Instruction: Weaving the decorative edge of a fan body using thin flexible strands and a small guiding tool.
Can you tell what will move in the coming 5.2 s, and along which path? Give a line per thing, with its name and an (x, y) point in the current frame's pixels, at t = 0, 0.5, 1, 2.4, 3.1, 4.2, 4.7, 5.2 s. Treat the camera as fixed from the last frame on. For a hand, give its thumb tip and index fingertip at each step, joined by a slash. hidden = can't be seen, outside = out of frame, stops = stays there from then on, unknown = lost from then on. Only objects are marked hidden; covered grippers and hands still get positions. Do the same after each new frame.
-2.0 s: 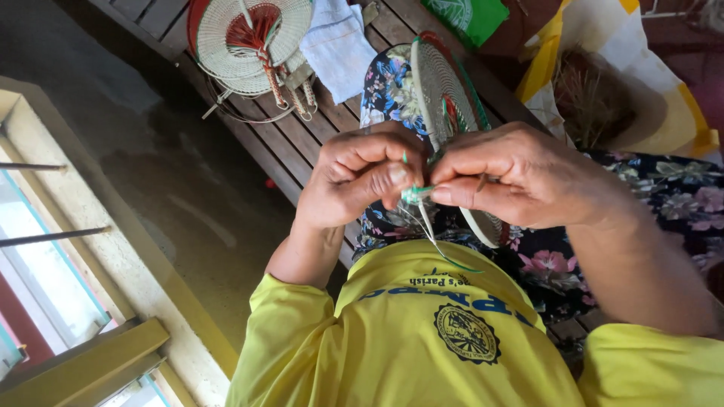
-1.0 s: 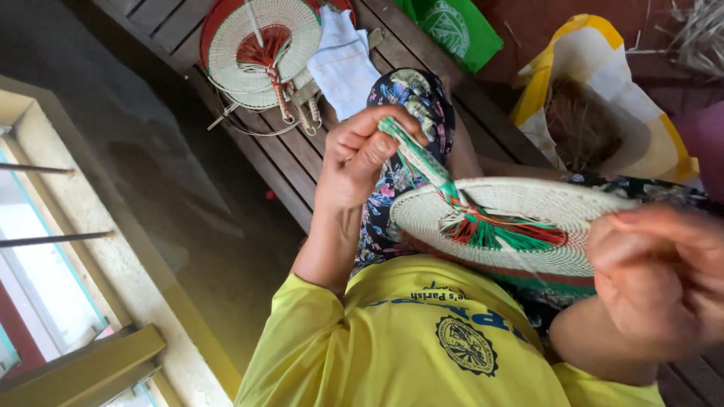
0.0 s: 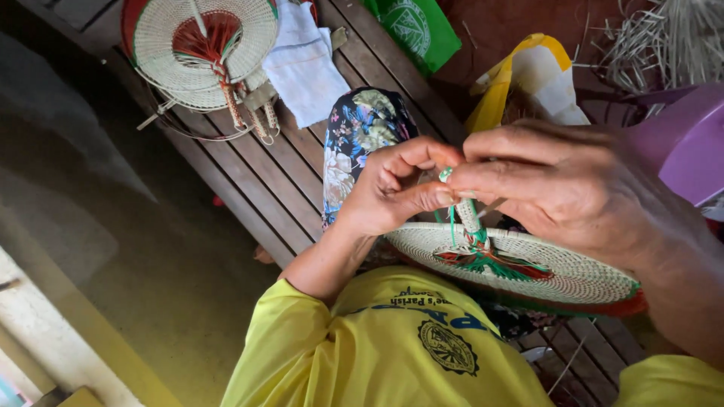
round woven fan with green and red trim: (503, 262) (517, 268) (522, 265) (506, 263) (498, 240) (444, 223) (437, 224) (423, 226)
thin pointed guiding tool: (490, 208) (523, 187) (520, 210) (498, 208) (512, 211) (419, 196) (417, 199) (408, 206)
left hand: (455, 197)/(461, 169) (457, 195)/(471, 166) (467, 188)/(483, 159) (449, 171)/(467, 151) (447, 169)/(457, 143) (365, 179)/(377, 165) (380, 180)/(382, 160) (385, 184)/(386, 163)
right hand: (480, 181)/(455, 182) (481, 181)/(464, 164) (514, 178)/(478, 175) (471, 196)/(486, 195) (491, 197)/(495, 199) (411, 183)/(419, 189) (387, 176)/(392, 161) (390, 174)/(398, 161)

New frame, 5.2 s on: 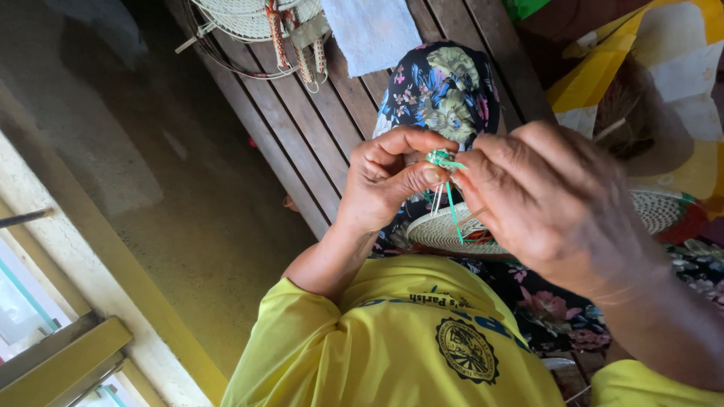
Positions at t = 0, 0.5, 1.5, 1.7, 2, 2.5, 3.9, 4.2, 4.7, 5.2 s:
round woven fan with green and red trim: (477, 235) (459, 235) (463, 227) (504, 212) (466, 222) (451, 225) (454, 229) (460, 232) stops
thin pointed guiding tool: (471, 215) (451, 200) (470, 191) hidden hidden hidden hidden hidden hidden hidden
left hand: (442, 174)/(448, 146) (441, 172)/(447, 144) (428, 164)/(436, 128) (426, 154)/(433, 128) (427, 156)/(433, 128) (421, 162)/(431, 135) (430, 180)/(438, 149) (433, 181)/(442, 151) (432, 177)/(443, 147) (432, 176)/(446, 145)
right hand: (457, 169)/(471, 155) (487, 165)/(478, 168) (459, 157)/(463, 155) (558, 191)/(567, 168) (468, 165)/(464, 152) (454, 165)/(452, 155) (453, 185)/(455, 175) (450, 167)/(451, 155) (457, 164)/(463, 143) (464, 179)/(463, 163)

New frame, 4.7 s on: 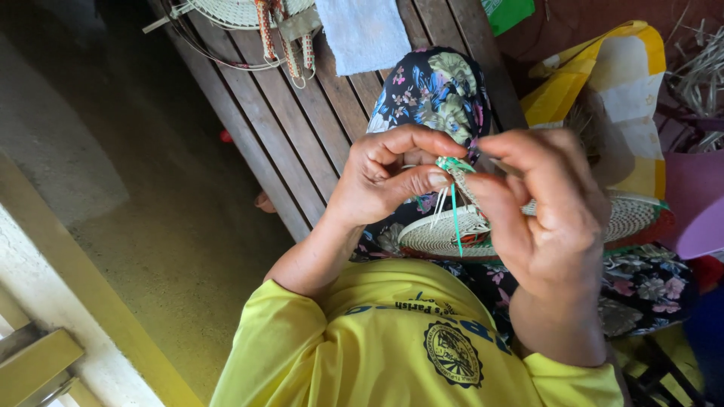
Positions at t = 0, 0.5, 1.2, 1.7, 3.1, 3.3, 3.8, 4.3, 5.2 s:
round woven fan with green and red trim: (477, 235) (474, 235) (473, 237) (474, 239) (481, 243) (478, 244) (481, 245) (484, 242) (468, 261)
left hand: (445, 179)/(457, 149) (446, 177)/(460, 147) (451, 179)/(461, 147) (451, 181)/(460, 147) (458, 191)/(471, 160) (457, 199)/(474, 160) (464, 196)/(475, 168) (465, 204)/(476, 174) (448, 230)/(476, 215)
right hand: (478, 166)/(486, 145) (481, 181)/(483, 166) (490, 184)/(482, 169) (491, 190)/(484, 175) (484, 195)/(478, 187) (483, 202)/(479, 193) (504, 197)/(487, 191) (491, 204)/(488, 193) (496, 253)/(479, 238)

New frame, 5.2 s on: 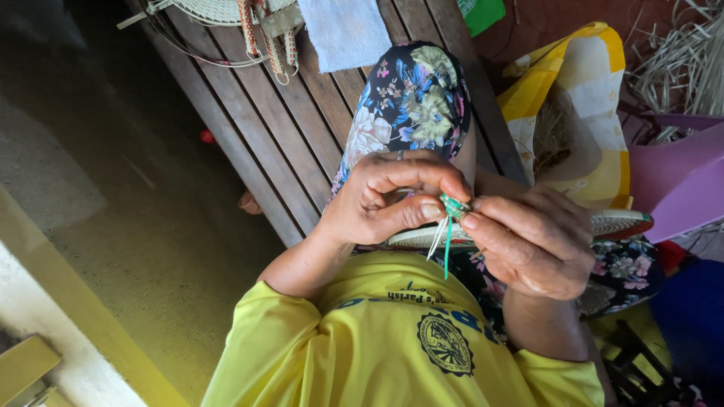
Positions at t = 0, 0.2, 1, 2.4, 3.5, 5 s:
round woven fan with green and red trim: (458, 237) (457, 241) (462, 241) (492, 242) (480, 245) (518, 242)
left hand: (439, 209)/(463, 195) (437, 210)/(465, 195) (444, 215)/(470, 194) (474, 227)/(488, 194) (468, 216)/(484, 192) (472, 213)/(486, 190)
right hand: (484, 230)/(467, 217) (471, 229)/(470, 220) (486, 222)/(489, 219) (513, 227)/(515, 215) (485, 228)/(483, 226) (486, 236)/(506, 211)

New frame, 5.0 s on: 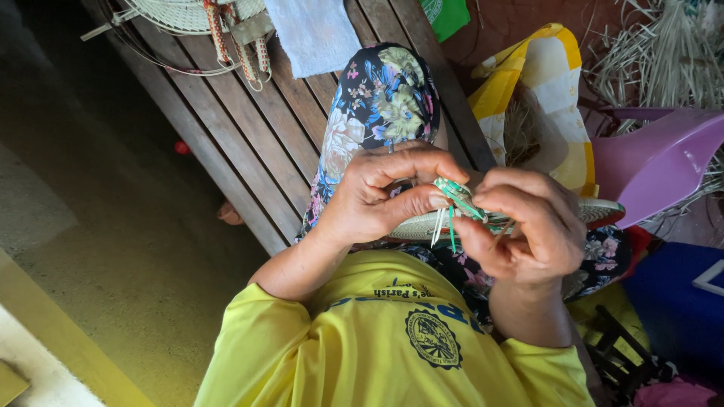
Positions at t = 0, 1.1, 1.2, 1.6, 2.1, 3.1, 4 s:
round woven fan with green and red trim: (492, 223) (465, 227) (463, 227) (464, 231) (473, 223) (553, 210) (542, 204)
thin pointed guiding tool: hidden hidden hidden (486, 204) (474, 198) (453, 188) (445, 180)
left hand: (448, 198)/(459, 175) (442, 196)/(456, 174) (444, 195)/(455, 175) (444, 201)/(452, 171) (433, 178)/(447, 155) (435, 159)/(451, 146) (427, 145)/(441, 131)
right hand: (462, 218)/(480, 194) (476, 199)/(480, 189) (474, 202)/(478, 190) (451, 167)/(461, 167) (490, 185)/(487, 175) (467, 181)/(465, 161) (464, 176)/(457, 151)

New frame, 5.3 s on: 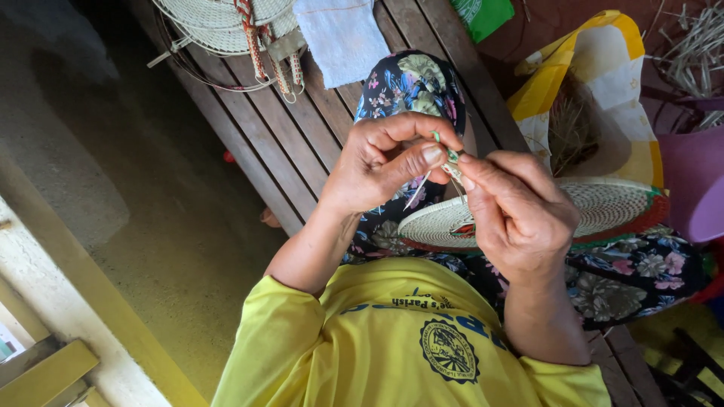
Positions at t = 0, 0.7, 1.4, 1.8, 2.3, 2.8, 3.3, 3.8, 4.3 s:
round woven fan with green and red trim: (577, 211) (565, 215) (574, 218) (576, 218) (586, 225) (582, 226) (586, 225) (583, 224) (588, 227)
left hand: (441, 156)/(457, 145) (441, 151)/(456, 142) (438, 151)/(461, 142) (448, 164)/(465, 136) (441, 168)/(454, 156) (440, 170)/(460, 163) (448, 173)/(459, 163) (451, 173)/(455, 160) (452, 173)/(461, 161)
right hand: (476, 168)/(467, 159) (477, 169)/(464, 163) (473, 168)/(472, 165) (469, 168)/(467, 166) (463, 160)/(467, 168) (457, 169)/(460, 167) (463, 167)/(464, 161) (468, 164)/(462, 160) (473, 171)/(461, 167)

